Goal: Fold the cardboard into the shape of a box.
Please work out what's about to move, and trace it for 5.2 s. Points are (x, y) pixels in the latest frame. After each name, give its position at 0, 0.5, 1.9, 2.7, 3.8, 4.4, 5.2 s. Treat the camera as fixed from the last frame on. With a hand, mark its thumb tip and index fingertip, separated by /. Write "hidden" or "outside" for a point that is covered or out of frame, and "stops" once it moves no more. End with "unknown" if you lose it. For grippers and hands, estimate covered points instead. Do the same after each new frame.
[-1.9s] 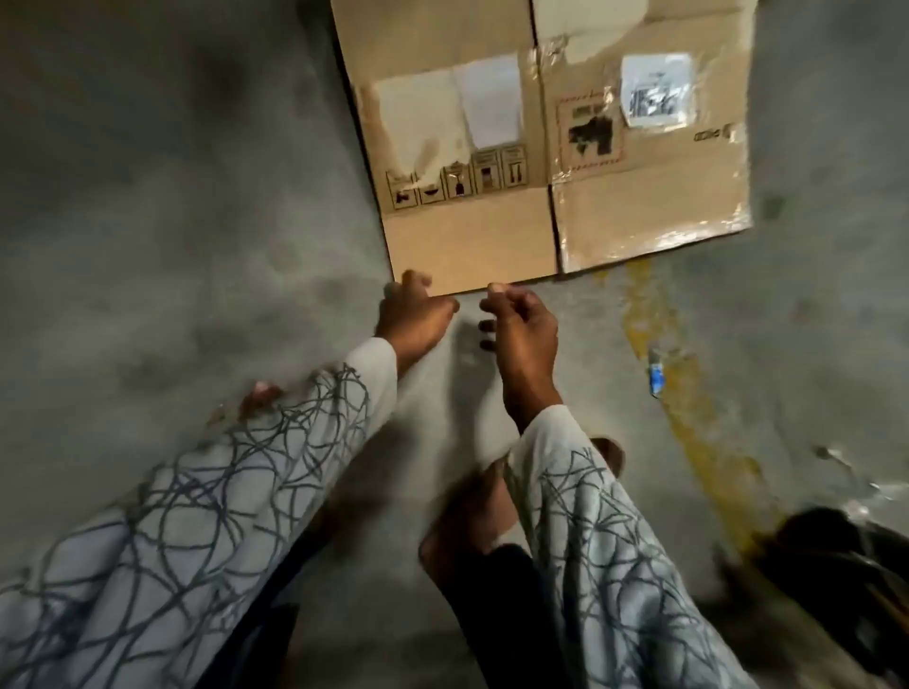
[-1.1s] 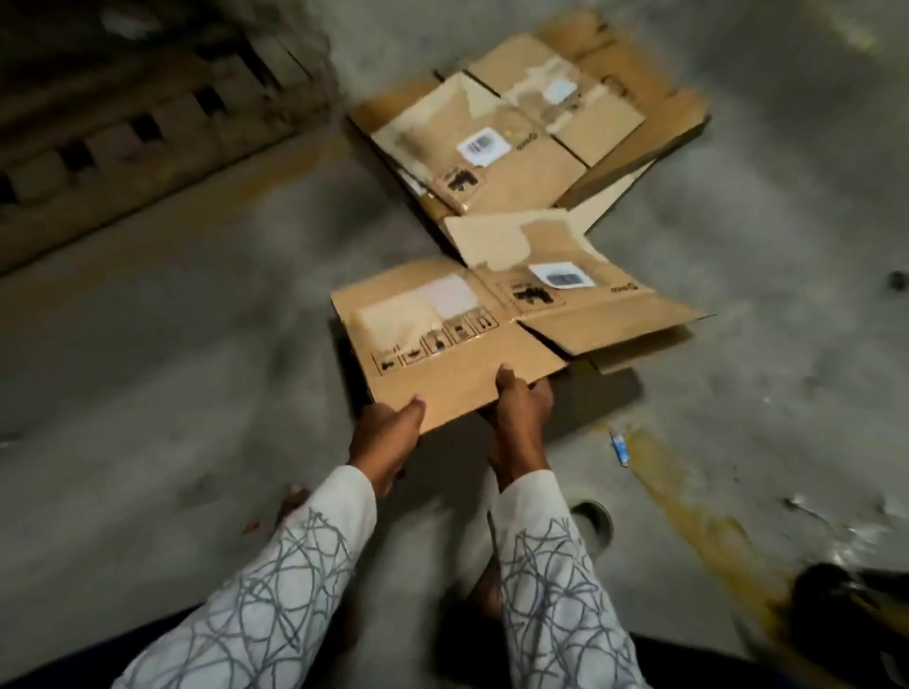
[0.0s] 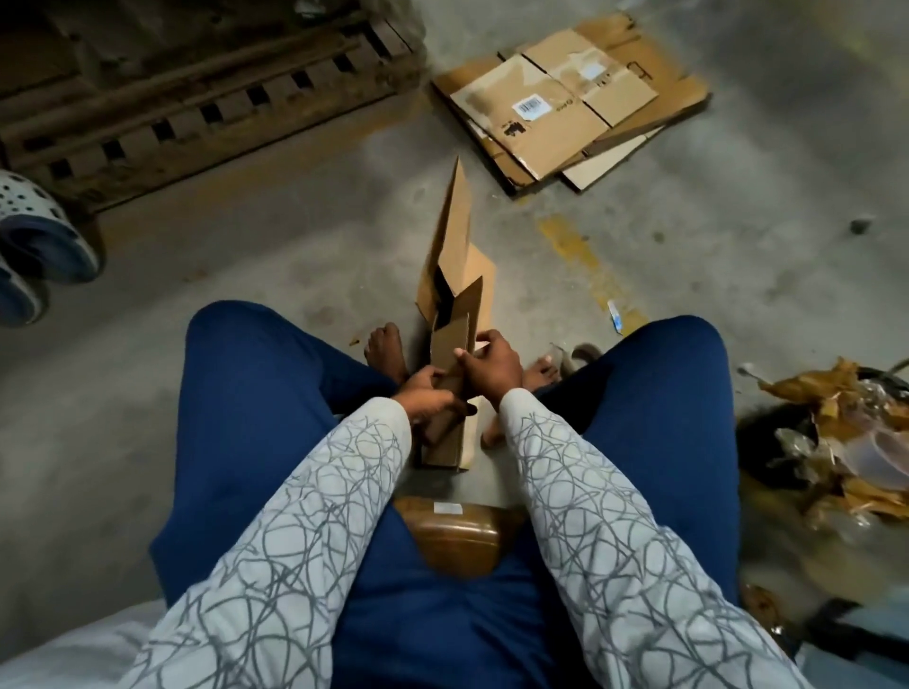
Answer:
brown cardboard box: (454, 320) (465, 318) (462, 296) (435, 290) (446, 290) (451, 289) (455, 291)
left hand: (473, 413)/(449, 378) (462, 382)/(438, 379) (374, 324)/(363, 343) (347, 326)/(349, 327) (424, 313)/(411, 322) (409, 329)/(409, 308) (420, 370)/(412, 335)
right hand: (457, 350)/(473, 342) (498, 349)/(508, 344) (519, 353)/(521, 350) (483, 324)/(488, 356) (507, 312)/(581, 281) (495, 349)/(564, 305) (488, 371)/(524, 325)

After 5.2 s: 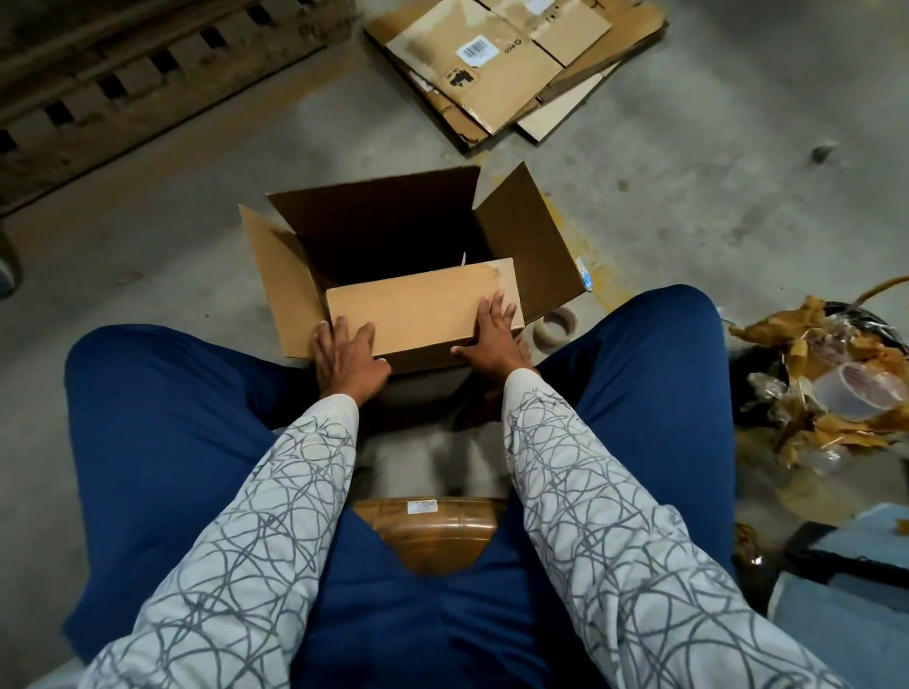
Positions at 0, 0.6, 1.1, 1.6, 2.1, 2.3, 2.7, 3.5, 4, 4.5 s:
brown cardboard box: (409, 270) (421, 269) (403, 278) (400, 273) (401, 267) (400, 262) (399, 271) (399, 295) (405, 286) (405, 288)
left hand: (381, 360)/(369, 322) (392, 233)/(372, 167) (403, 334)/(398, 286) (396, 292)/(377, 264) (416, 284)/(400, 264) (408, 268)/(403, 270) (433, 282)/(434, 252) (334, 274)/(322, 239) (336, 315)/(324, 270) (303, 261)/(294, 217)
right hand: (454, 352)/(487, 299) (460, 353)/(483, 297) (453, 350)/(480, 295) (462, 315)/(471, 294) (465, 300)/(469, 283) (464, 288)/(471, 266) (470, 301)/(473, 297) (442, 339)/(463, 324) (437, 347)/(451, 327) (415, 412)/(419, 346)

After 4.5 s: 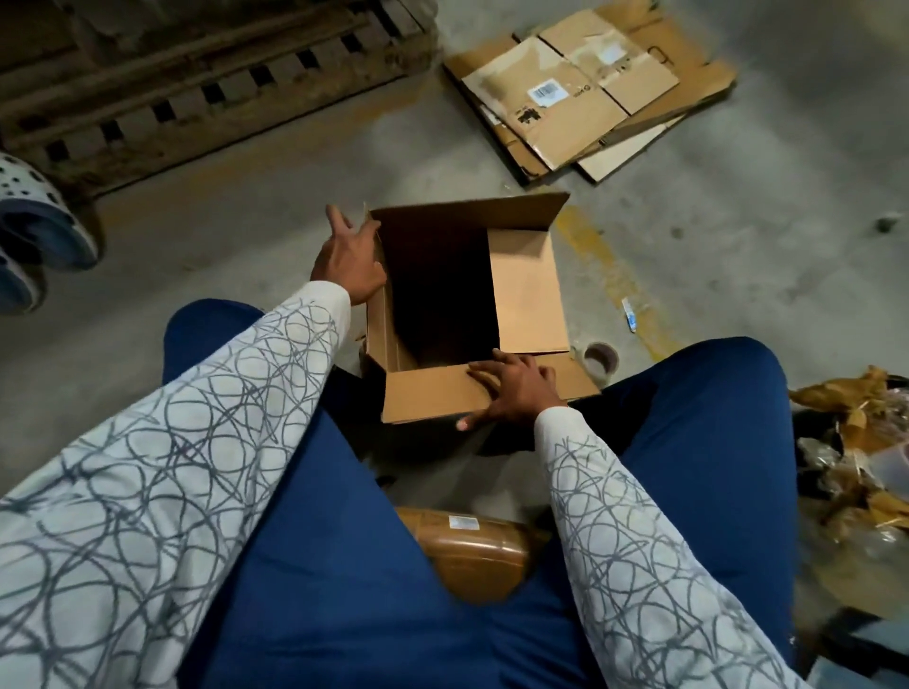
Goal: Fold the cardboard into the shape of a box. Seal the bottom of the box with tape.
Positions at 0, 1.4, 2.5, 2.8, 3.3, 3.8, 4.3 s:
brown cardboard box: (462, 305) (469, 282) (468, 289) stops
roll of clear tape: (599, 362) (599, 362) (599, 362) (599, 362) (599, 362) (602, 357) (642, 296)
left hand: (375, 268)/(373, 227) (424, 288)/(419, 218) (456, 361)/(441, 295) (483, 353)/(468, 297) (584, 349)/(589, 327) (582, 361)/(570, 351) (604, 293)/(604, 274)
right hand: (462, 427)/(471, 363) (503, 343)/(522, 314) (499, 344)/(544, 308) (515, 345)/(547, 318) (594, 339)/(586, 335) (561, 354)/(571, 359) (632, 304)/(646, 308)

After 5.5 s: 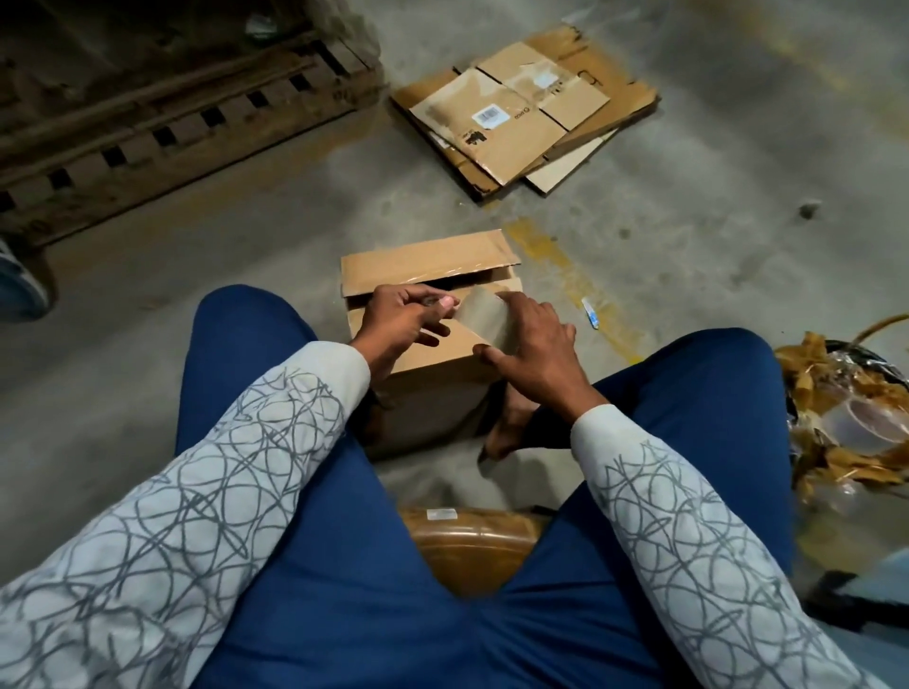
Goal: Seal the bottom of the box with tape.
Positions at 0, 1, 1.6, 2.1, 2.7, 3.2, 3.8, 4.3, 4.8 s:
roll of clear tape: (486, 318) (479, 316) (478, 318) (464, 332) (461, 353) (469, 327) (490, 350) (488, 365) (505, 341)
left hand: (447, 303)/(453, 300) (431, 288)/(441, 291) (431, 286)/(444, 303) (435, 310)/(430, 310) (442, 334)/(434, 331) (433, 319)/(426, 321) (378, 298)/(379, 303) (380, 289)/(379, 292) (400, 296)/(391, 299)
right hand: (478, 345)/(497, 293) (475, 344)/(489, 294) (476, 346)/(496, 280) (463, 358)/(468, 297) (461, 378)/(470, 320) (461, 347)/(481, 294) (476, 369)/(473, 320) (459, 340)/(463, 327) (473, 315)/(483, 311)

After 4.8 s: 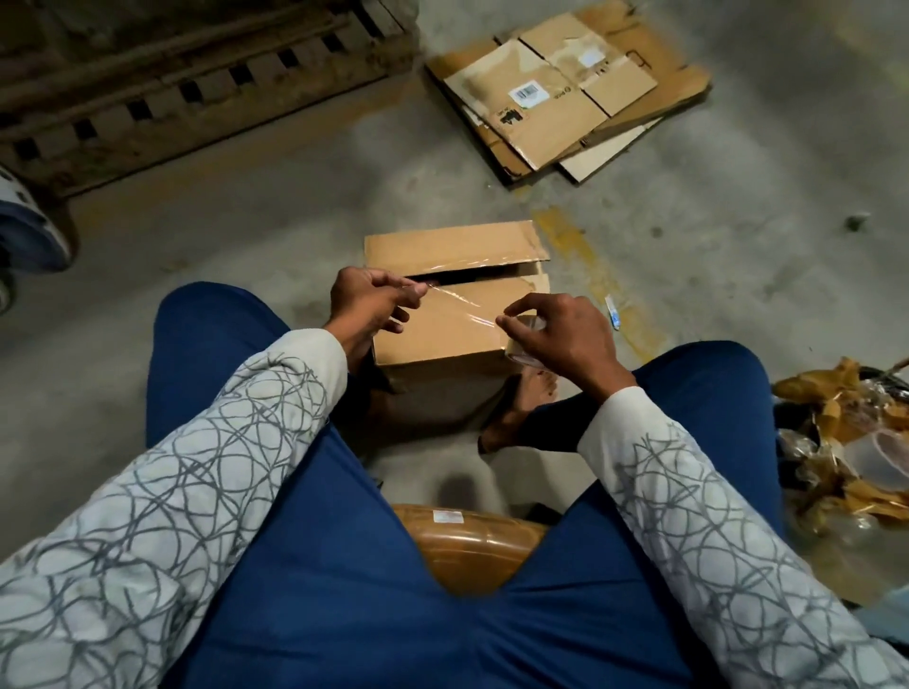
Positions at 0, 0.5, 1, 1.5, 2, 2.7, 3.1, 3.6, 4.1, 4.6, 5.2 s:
roll of clear tape: (528, 344) (479, 269) (441, 283) (437, 281) (445, 266) (447, 277) (444, 266) (441, 275) (492, 269) (489, 271) (533, 265)
left hand: (426, 289)/(416, 291) (371, 264)/(366, 284) (357, 299)/(354, 303) (381, 281)/(365, 278) (406, 276)/(355, 274) (414, 277)/(356, 276) (441, 310)/(419, 280) (455, 371)/(427, 294) (434, 375)/(425, 290) (492, 358)/(467, 282) (486, 356)/(472, 279)
right hand: (499, 315)/(510, 311) (441, 261)/(451, 255) (421, 275)/(427, 266) (410, 262)/(420, 257) (436, 254)/(453, 230) (429, 287)/(427, 266) (427, 282)/(429, 256) (467, 292)/(424, 262) (520, 274)/(474, 255) (521, 295)/(478, 241) (550, 287)/(541, 236)

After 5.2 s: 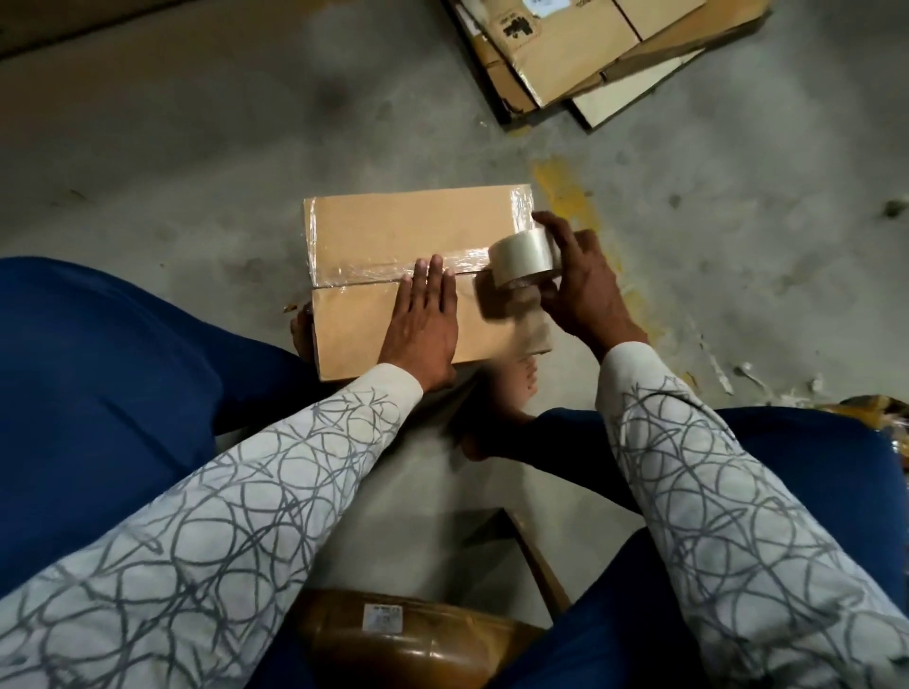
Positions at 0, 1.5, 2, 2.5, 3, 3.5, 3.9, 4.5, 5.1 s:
roll of clear tape: (524, 259) (601, 257) (582, 271) (568, 265) (568, 265) (568, 265) (568, 265) (568, 265) (600, 256)
small blue cutter blade: (611, 298) (611, 298) (611, 298) (611, 298) (607, 294) (631, 268) (622, 294) (586, 285) (588, 279)
left hand: (454, 366)/(443, 267) (533, 355)/(554, 259) (564, 346)/(563, 269) (599, 352)/(614, 315) (592, 340)/(589, 328) (622, 333)/(630, 318) (546, 321)/(544, 318) (569, 233)/(559, 222) (591, 257)/(593, 244)
right hand: (543, 288)/(539, 217) (604, 278)/(625, 230) (572, 307)/(604, 273) (608, 316)/(606, 316) (603, 304)/(616, 309) (615, 271)/(626, 281) (620, 306)/(621, 304) (596, 294)/(594, 285) (594, 287)/(597, 282)

